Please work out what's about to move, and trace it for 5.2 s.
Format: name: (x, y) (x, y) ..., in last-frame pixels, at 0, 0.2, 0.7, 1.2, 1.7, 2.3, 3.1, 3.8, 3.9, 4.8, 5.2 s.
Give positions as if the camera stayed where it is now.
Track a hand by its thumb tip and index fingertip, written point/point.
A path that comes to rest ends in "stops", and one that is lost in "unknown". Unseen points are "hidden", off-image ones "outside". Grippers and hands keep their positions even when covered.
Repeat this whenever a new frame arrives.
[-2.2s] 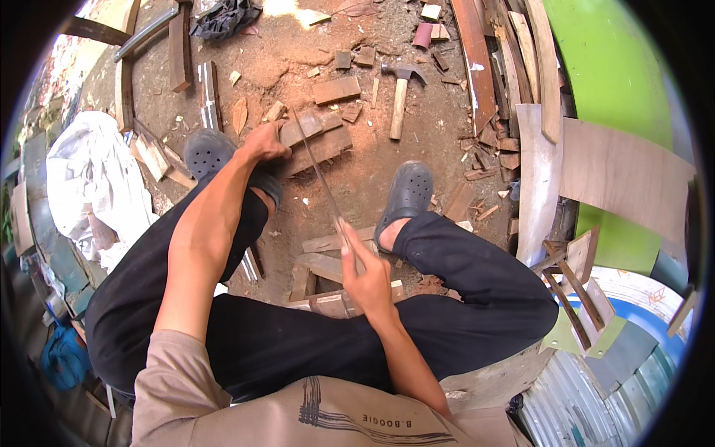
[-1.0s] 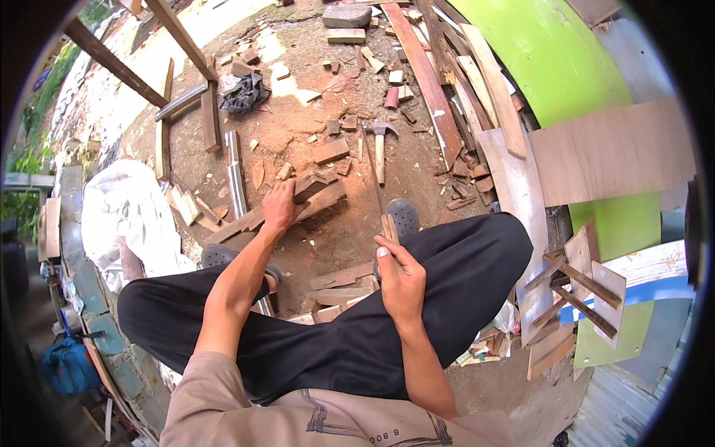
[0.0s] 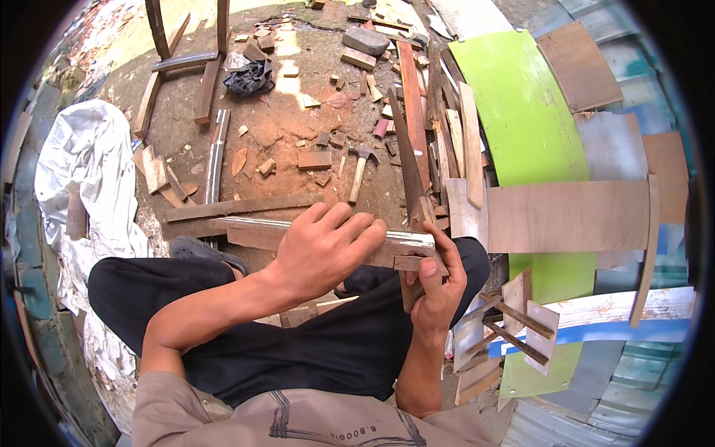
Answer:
hand saw with wooden handle: (414, 196) (426, 195) (431, 191) (380, 184) (350, 195) (322, 199) (349, 221) (369, 228) (367, 232) (354, 242) (350, 240)
notched wooden beam with white-streaked edge: (324, 240) (325, 246) (317, 251) (287, 218) (251, 215) (247, 212) (254, 219) (266, 221) (258, 219) (271, 209) (271, 214)
left hand: (363, 246)/(374, 228) (358, 256)/(375, 232) (360, 262)/(374, 237) (334, 231)/(350, 187) (280, 227)/(291, 193) (264, 225)/(265, 198) (291, 230)/(291, 203) (301, 229)/(302, 205) (291, 221)/(294, 202) (294, 218)/(301, 195) (294, 228)/(302, 200)
right hand: (425, 264)/(425, 227) (430, 279)/(433, 236) (436, 289)/(442, 238) (389, 192)/(384, 209) (351, 212)/(355, 217) (334, 228)/(339, 215) (359, 261)/(366, 245) (368, 264)/(374, 252) (366, 262)/(374, 247) (358, 280)/(363, 264) (359, 277)/(363, 260)

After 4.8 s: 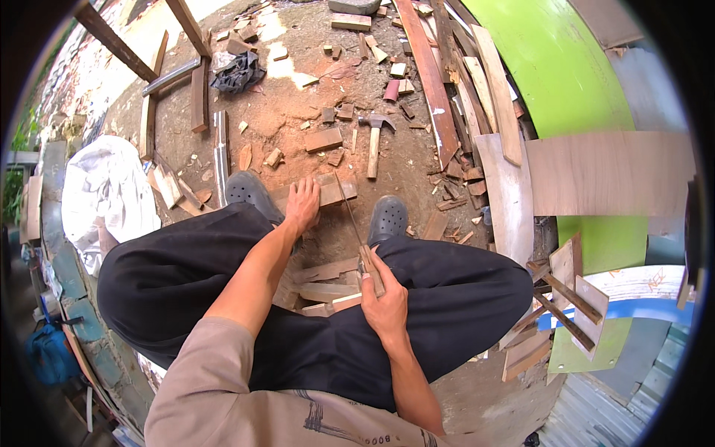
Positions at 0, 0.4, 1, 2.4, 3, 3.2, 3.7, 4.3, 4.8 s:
hand saw with wooden handle: (357, 232) (351, 232) (345, 228) (343, 223) (348, 231) (344, 220) (347, 213) (354, 233) (353, 235)
left hand: (309, 205)/(311, 180) (310, 215)/(312, 185) (313, 208)/(312, 184) (320, 214)/(308, 177) (315, 213)/(306, 175) (314, 212)/(304, 176) (313, 211)/(301, 177) (325, 202)/(307, 171) (325, 199)/(305, 173)
right hand: (365, 276)/(371, 255) (364, 275)/(370, 253) (351, 267)/(357, 246) (351, 267)/(359, 242) (348, 276)/(358, 249) (343, 260)/(351, 237) (343, 252)/(350, 232) (350, 285)/(362, 254) (353, 286)/(362, 257)

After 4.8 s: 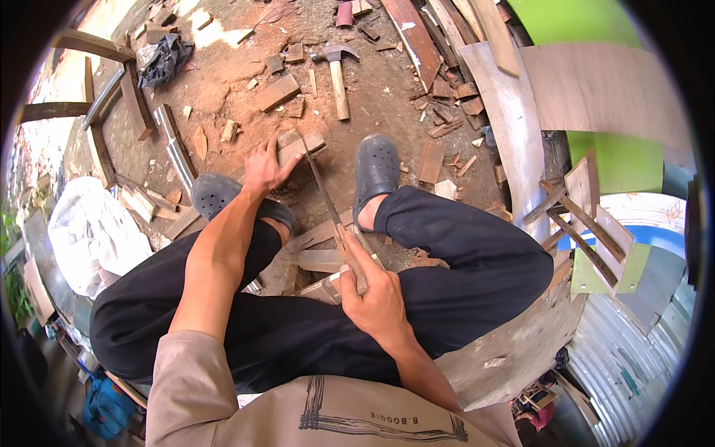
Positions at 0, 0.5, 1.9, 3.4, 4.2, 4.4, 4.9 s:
hand saw with wooden handle: (332, 209) (334, 228) (322, 196) (328, 208) (337, 224) (322, 187) (339, 224)
right hand: (344, 271)/(348, 233) (343, 294)/(348, 255) (330, 253)/(335, 216) (335, 263)/(342, 225) (337, 284)/(345, 243) (321, 236)/(330, 205) (335, 278)/(341, 240)

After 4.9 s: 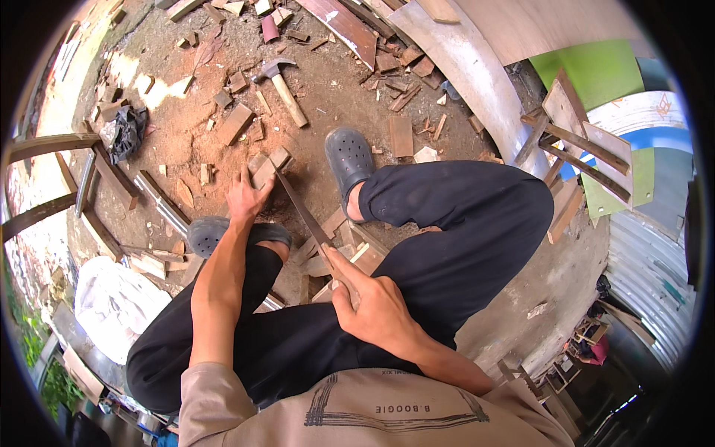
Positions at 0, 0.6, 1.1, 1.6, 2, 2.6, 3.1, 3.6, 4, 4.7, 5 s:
hand saw with wooden handle: (314, 228) (295, 207) (311, 229) (288, 187) (293, 198) (292, 192) (305, 219) (316, 229) (301, 205) (295, 200) (315, 229)
right hand: (325, 279)/(322, 242) (314, 259)/(310, 223) (327, 275)/(324, 239) (301, 236)/(300, 204) (311, 251)/(309, 220) (311, 244)/(309, 213) (323, 266)/(319, 233) (331, 272)/(327, 235) (319, 248)/(314, 213) (313, 241)/(310, 212) (328, 270)/(323, 234)

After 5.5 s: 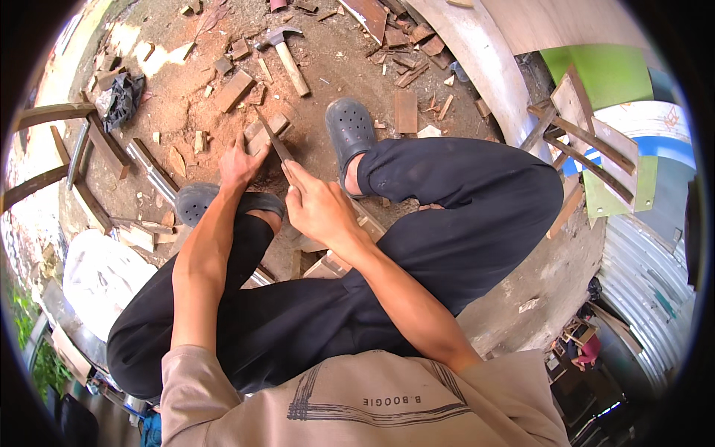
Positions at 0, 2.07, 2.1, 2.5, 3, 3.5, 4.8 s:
hand saw with wooden handle: (283, 154) (286, 166) (291, 172) (297, 188) (309, 193) (289, 168) (302, 178)
right hand: (300, 204)/(298, 172) (312, 220)/(309, 187) (313, 229)/(310, 192) (319, 237)/(314, 198) (324, 235)/(322, 195) (314, 224)/(310, 192) (322, 223)/(320, 190)

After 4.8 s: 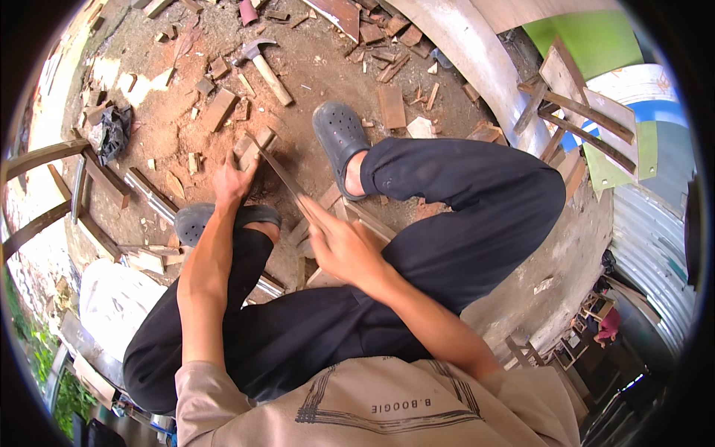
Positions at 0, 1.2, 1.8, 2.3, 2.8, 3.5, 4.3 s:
hand saw with wooden handle: (294, 189) (333, 220) (355, 197) (346, 160) (353, 90) (299, 142) (273, 146)
notched wooden beam with white-streaked edge: (228, 178) (230, 174) (228, 190) (235, 202) (239, 193) (253, 227) (238, 255)
left hand: (259, 159)/(234, 150) (256, 160)/(230, 152) (267, 163)/(236, 151) (273, 170)/(243, 161) (275, 176)/(259, 182) (298, 216)/(322, 226) (287, 255)/(283, 262)
right hand: (318, 231)/(312, 199) (361, 281)/(352, 240) (403, 262)/(398, 217) (389, 224)/(377, 202) (378, 190)/(383, 121) (376, 219)/(350, 157) (401, 201)/(341, 169)

